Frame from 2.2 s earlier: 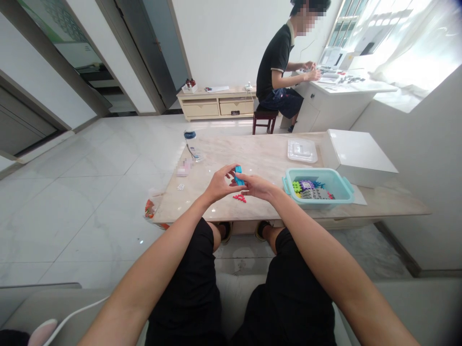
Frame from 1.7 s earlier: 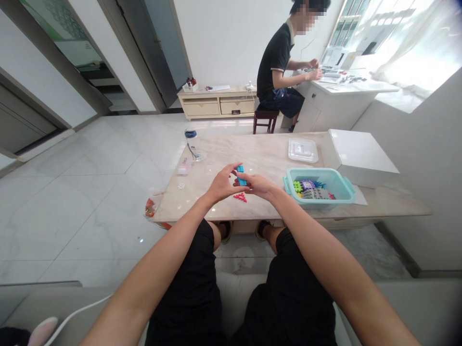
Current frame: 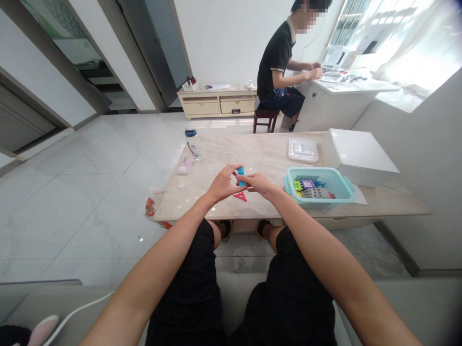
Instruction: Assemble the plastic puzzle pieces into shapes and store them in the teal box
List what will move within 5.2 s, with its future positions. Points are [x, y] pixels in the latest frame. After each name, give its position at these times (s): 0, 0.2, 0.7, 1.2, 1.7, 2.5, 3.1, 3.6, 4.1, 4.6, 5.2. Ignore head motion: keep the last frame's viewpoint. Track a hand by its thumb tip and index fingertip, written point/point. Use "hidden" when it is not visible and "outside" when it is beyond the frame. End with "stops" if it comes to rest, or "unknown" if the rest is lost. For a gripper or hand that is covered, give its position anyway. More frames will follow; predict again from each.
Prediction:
left hand: [248, 188]/[244, 167] [248, 188]/[245, 168] [247, 187]/[245, 168] [244, 177]/[240, 167] [243, 182]/[244, 177] [241, 182]/[245, 179] [247, 179]/[244, 179] [243, 176]/[240, 174] [244, 176]/[241, 173] [240, 170]/[242, 171] [241, 180]/[239, 184]
right hand: [236, 177]/[237, 184] [236, 177]/[238, 185] [235, 178]/[235, 183] [239, 178]/[243, 180] [242, 183]/[245, 183] [241, 185]/[244, 184] [243, 184]/[245, 181] [245, 181]/[246, 182] [247, 178]/[247, 180] [243, 178]/[242, 180] [240, 181]/[241, 184]

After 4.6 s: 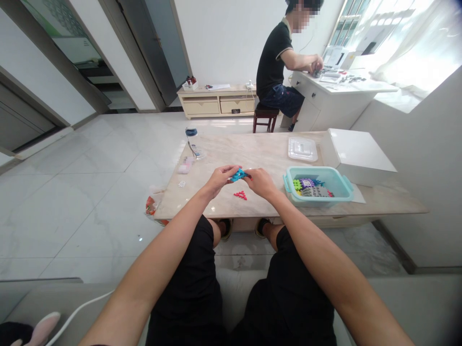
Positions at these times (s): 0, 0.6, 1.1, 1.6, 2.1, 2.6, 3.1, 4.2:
blue plastic puzzle assembly: [238, 175] [237, 176] [235, 182] stops
left hand: [241, 168]/[242, 169] [242, 178]/[239, 182] [240, 186]/[235, 191] [239, 188]/[235, 192] [238, 176]/[244, 182] stops
right hand: [243, 177]/[242, 179] [240, 180]/[241, 183] [235, 189]/[234, 182] [234, 191]/[234, 186] [236, 186]/[232, 178] [231, 188]/[230, 178] [232, 185]/[230, 175] [233, 183]/[228, 174]

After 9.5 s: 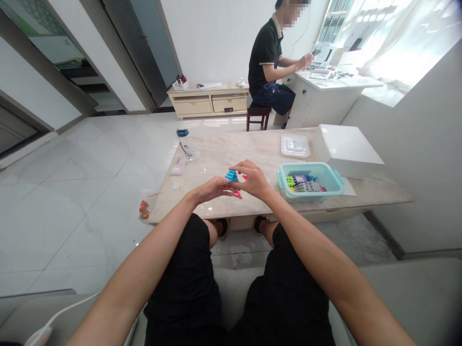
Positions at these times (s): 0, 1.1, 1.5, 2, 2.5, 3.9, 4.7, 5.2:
blue plastic puzzle assembly: [232, 176] [314, 173] [310, 175] stops
red triangular puzzle piece: [237, 194] [237, 194] [237, 194] [237, 194] [232, 194] [219, 193] [231, 188] [236, 190]
red triangular puzzle piece: [244, 177] [244, 177] [244, 177] [244, 177] [244, 177] [245, 178] [241, 188] [240, 189]
left hand: [233, 181]/[239, 186] [237, 182]/[235, 183] [236, 183]/[233, 184] [220, 187]/[219, 188] [219, 189]/[218, 190] [217, 193]/[218, 192] [229, 190]/[228, 187] [234, 189]/[230, 184]
right hand: [230, 182]/[228, 172] [315, 179]/[319, 177] [313, 181]/[314, 176] [252, 177]/[252, 177] [237, 203]/[236, 197] [246, 182]/[248, 181] [237, 186]/[238, 187] [235, 183]/[236, 189]

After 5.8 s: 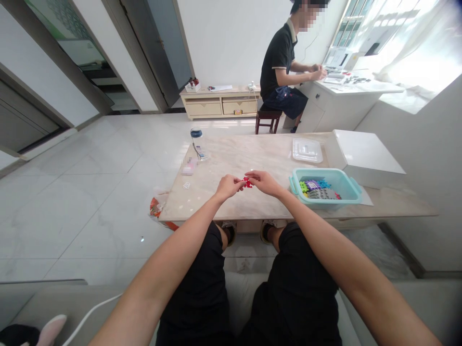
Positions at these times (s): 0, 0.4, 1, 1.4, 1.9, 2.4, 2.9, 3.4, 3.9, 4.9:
red triangular puzzle piece: [247, 184] [245, 180] [246, 175] [248, 182] [246, 181] [245, 182] [251, 178] [349, 190] [334, 181] [334, 181]
red triangular puzzle piece: [248, 180] [247, 178] [248, 166] [247, 173] [246, 172] [244, 173] [252, 170] [357, 190] [336, 179] [336, 179]
left hand: [246, 183]/[244, 189] [244, 178]/[245, 183] [248, 180]/[244, 163] [250, 187]/[248, 163] [251, 190]/[250, 166] [251, 190]/[249, 169] [264, 190]/[257, 165] [245, 230]/[241, 219] [246, 226]/[244, 222] [228, 237]/[227, 228]
right hand: [248, 181]/[244, 177] [244, 183]/[242, 181] [243, 168]/[242, 172] [246, 176]/[244, 180] [245, 176]/[243, 182] [243, 177]/[242, 184] [254, 176]/[250, 183] [343, 191]/[345, 191] [312, 191]/[314, 180] [275, 271]/[286, 242]

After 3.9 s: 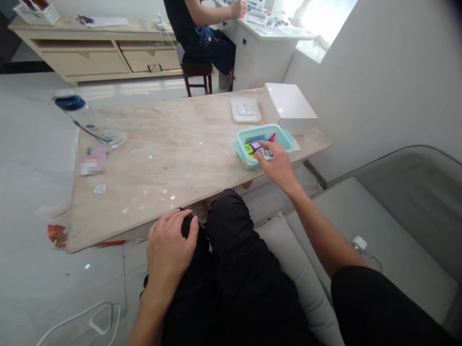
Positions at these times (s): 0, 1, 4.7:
left hand: [197, 220]/[194, 214] [172, 248]/[170, 235] [174, 239]/[176, 227]
right hand: [256, 156]/[256, 144] [238, 251]/[242, 219] unknown

